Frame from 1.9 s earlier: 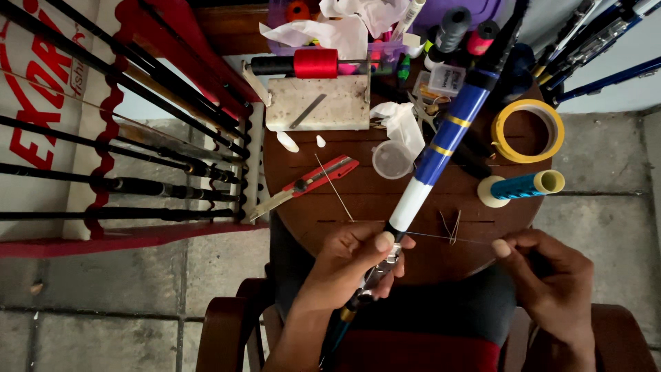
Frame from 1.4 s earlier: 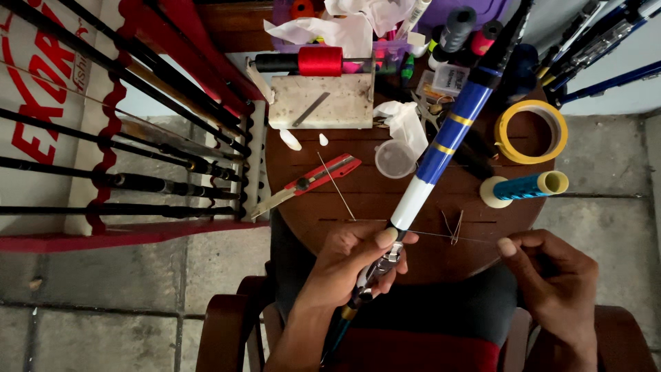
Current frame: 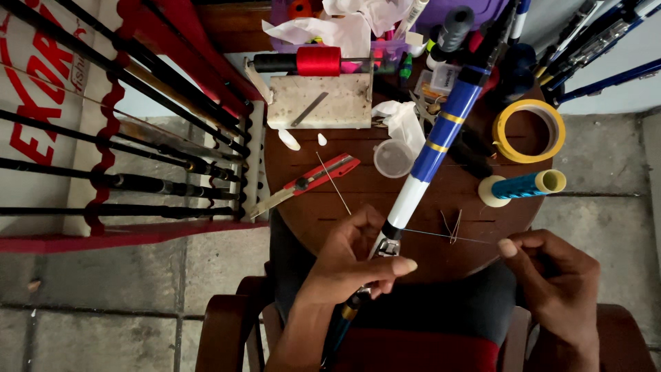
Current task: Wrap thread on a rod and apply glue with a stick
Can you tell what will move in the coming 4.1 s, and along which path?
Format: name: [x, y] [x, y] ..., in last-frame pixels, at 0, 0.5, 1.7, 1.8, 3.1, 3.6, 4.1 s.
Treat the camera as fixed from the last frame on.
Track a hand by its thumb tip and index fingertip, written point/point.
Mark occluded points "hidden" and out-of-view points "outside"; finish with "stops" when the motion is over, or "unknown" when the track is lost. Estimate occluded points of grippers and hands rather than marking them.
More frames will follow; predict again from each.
blue and white fishing rod: [415, 183] [423, 183] [429, 190] [426, 189] [407, 189] [406, 189] [418, 193]
left hand: [410, 265]/[390, 242] [389, 238]/[411, 235] [403, 248]/[413, 247] [402, 248]/[407, 244] [390, 249]/[401, 253] [403, 261]/[378, 254] [410, 257]/[383, 245]
right hand: [503, 245]/[503, 252] [506, 243]/[506, 251] [489, 254]/[490, 263] [488, 257]/[489, 267] [495, 250]/[497, 259] [494, 250]/[494, 257] [489, 251]/[488, 259]

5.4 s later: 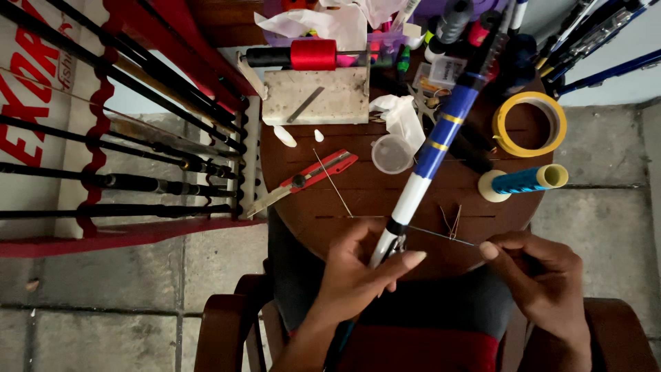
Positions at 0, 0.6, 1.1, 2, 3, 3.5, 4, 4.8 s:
blue and white fishing rod: [418, 181] [428, 186] [433, 193] [427, 191] [429, 189] [427, 180] [422, 190] [408, 201]
thin blue wrapping thread: [444, 237] [445, 239] [443, 243] [435, 242] [437, 239] [436, 231] [434, 236] [417, 235]
left hand: [412, 251]/[403, 238] [400, 245]/[412, 245] [404, 249]/[406, 254] [417, 253]/[409, 241] [414, 246]/[411, 246] [417, 235]/[413, 239] [416, 230]/[419, 244] [403, 243]/[393, 252]
right hand: [485, 247]/[486, 254] [480, 248]/[480, 254] [474, 249]/[473, 255] [460, 253]/[462, 259] [459, 248]/[459, 253] [457, 241]/[460, 248] [452, 240]/[455, 250] [433, 232]/[437, 246]

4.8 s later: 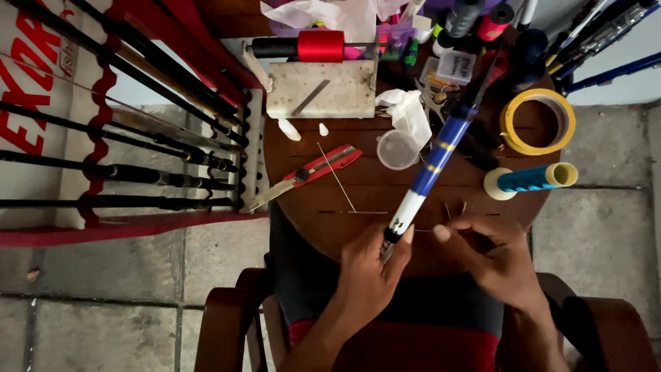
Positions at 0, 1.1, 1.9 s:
blue and white fishing rod: [415, 196] [339, 203] [372, 177]
thin wooden stick: [337, 177] [330, 159] [440, 166]
left hand: [410, 238]/[399, 247] [345, 241]/[339, 262] [374, 212]/[359, 237]
right hand: [440, 228]/[444, 242] [349, 190]/[351, 182] [456, 186]/[459, 186]

